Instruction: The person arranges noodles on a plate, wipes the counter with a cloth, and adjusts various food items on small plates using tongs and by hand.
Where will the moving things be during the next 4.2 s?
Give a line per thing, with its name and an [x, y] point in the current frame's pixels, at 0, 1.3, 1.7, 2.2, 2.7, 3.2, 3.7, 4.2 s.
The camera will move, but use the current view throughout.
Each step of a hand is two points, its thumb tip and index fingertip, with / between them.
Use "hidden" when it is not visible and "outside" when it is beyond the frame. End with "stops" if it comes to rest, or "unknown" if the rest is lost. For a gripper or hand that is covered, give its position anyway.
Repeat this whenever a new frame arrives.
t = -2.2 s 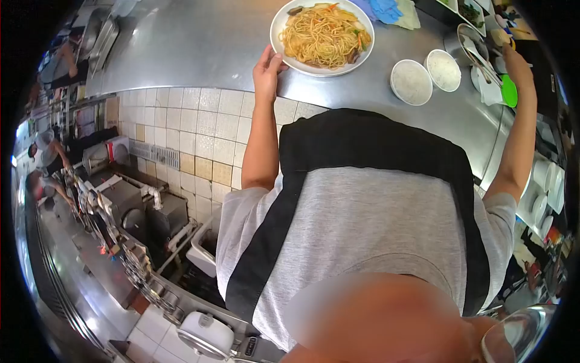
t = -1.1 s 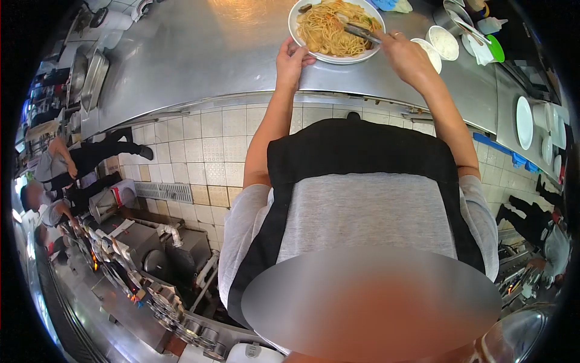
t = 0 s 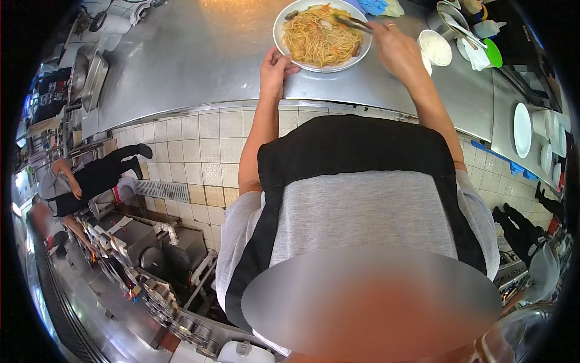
metal tongs: [354, 23] [355, 34] [347, 17] [300, 4] [350, 32] [354, 26] [350, 31] [455, 22]
left hand: [289, 56]/[283, 47] [276, 49]/[274, 41] [275, 49]/[274, 41] [276, 48]/[272, 41] [276, 48]/[273, 40] [277, 48]/[273, 41] [277, 48]/[273, 41] [287, 56]/[275, 46]
right hand: [380, 36]/[372, 23] [380, 26]/[369, 21] [374, 6]/[366, 4] outside [369, 16]/[361, 13] [377, 21]/[372, 17] [379, 28]/[368, 19] [463, 14]/[464, 17]

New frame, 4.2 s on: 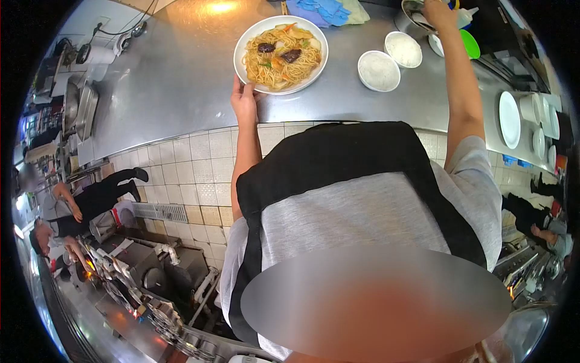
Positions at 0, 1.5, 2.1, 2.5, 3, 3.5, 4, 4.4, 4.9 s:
white plate of noodles: [281, 54] [256, 72] [255, 69] [261, 70] stops
blue cloth: [326, 10] [280, 36] [269, 31] [290, 30] [301, 39] [309, 49] [310, 53] [304, 49] [314, 57]
left hand: [252, 82]/[241, 73] [209, 61]/[212, 56] [203, 77]/[202, 70] [217, 56]/[219, 49] [209, 71]/[209, 64] [221, 51]/[223, 43] [213, 71]/[209, 64] [223, 51]/[226, 44] [213, 68]/[213, 61]
right hand: [430, 8]/[431, 11] [252, 38]/[257, 28] [268, 40]/[280, 34] [267, 37]/[278, 29] [287, 50]/[297, 46] [276, 34]/[286, 26] [284, 45]/[296, 39] [260, 34]/[262, 24] [291, 47]/[302, 42]

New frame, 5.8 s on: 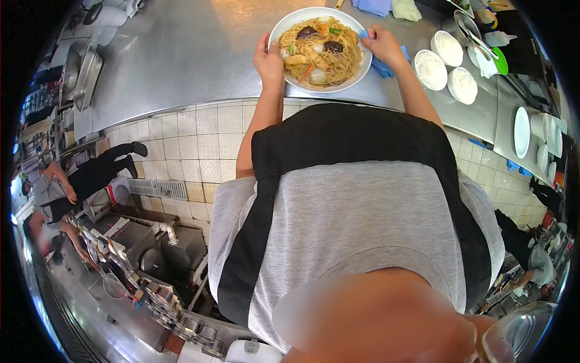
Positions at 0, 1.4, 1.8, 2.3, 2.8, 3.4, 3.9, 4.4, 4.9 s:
white plate of noodles: [320, 50] [302, 59] [286, 38] [287, 9] [287, 9] [290, 8] [316, 5] stops
blue cloth: [383, 58] [308, 11] [340, 41] [342, 40] outside stops
left hand: [275, 42]/[272, 34] [293, 20]/[299, 13] [251, 26]/[251, 17] [293, 57]/[301, 52] [262, 58]/[265, 52] [271, 30]/[262, 22] [294, 23]/[286, 16] [234, 45]/[227, 42] [235, 45]/[235, 41]
right hand: [364, 40]/[372, 39] [306, 5]/[300, 9] [341, 36]/[335, 30] [351, 33]/[338, 26] outside outside outside outside outside

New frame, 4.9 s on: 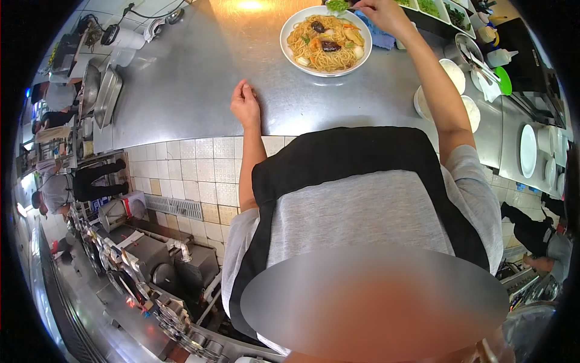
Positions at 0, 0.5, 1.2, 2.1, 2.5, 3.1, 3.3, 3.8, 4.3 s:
metal scallion spoon: [345, 6] [338, 26] [339, 21] [399, 6] stops
metal condiment spoon: hidden hidden hidden outside outside outside outside outside [346, 10]
right hand: [363, 7]/[360, 7] [351, 25]/[348, 22] [361, 21]/[353, 16] outside outside outside outside outside [370, 14]/[366, 10]

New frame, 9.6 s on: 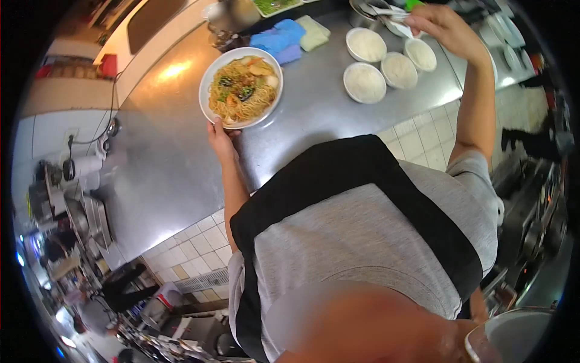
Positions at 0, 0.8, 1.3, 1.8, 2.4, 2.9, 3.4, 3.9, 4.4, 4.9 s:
white plate of noodles: [241, 88] [203, 127] [148, 120] [139, 87] [139, 80] stops
white bowl of rice: [364, 83] [335, 87] [197, 79] [170, 47] stops
white bowl of rice: [365, 44] [365, 44] [365, 44] [365, 44] [365, 44] [365, 44] [365, 44] [365, 44] [376, 44] [356, 56]
wooden clothespin: hidden [275, 66] [275, 66] [275, 66] [273, 64] [146, 88] hidden hidden hidden hidden
left hand: [217, 117]/[218, 111] [185, 161]/[181, 152] [146, 147]/[140, 145] [134, 110]/[129, 112] [159, 112]/[159, 107] [163, 116]/[164, 111] [164, 113]/[165, 110] [285, 86]/[274, 67] [379, 65]/[377, 23] [359, 72]/[359, 32]
right hand: [410, 21]/[420, 29] [348, 94]/[341, 83] [202, 79]/[200, 73] [175, 53]/[179, 42] [270, 73]/[276, 70] [138, 93]/[137, 89] [146, 112]/[131, 106] [425, 64]/[443, 55] [412, 50]/[429, 31] [403, 51]/[422, 34]

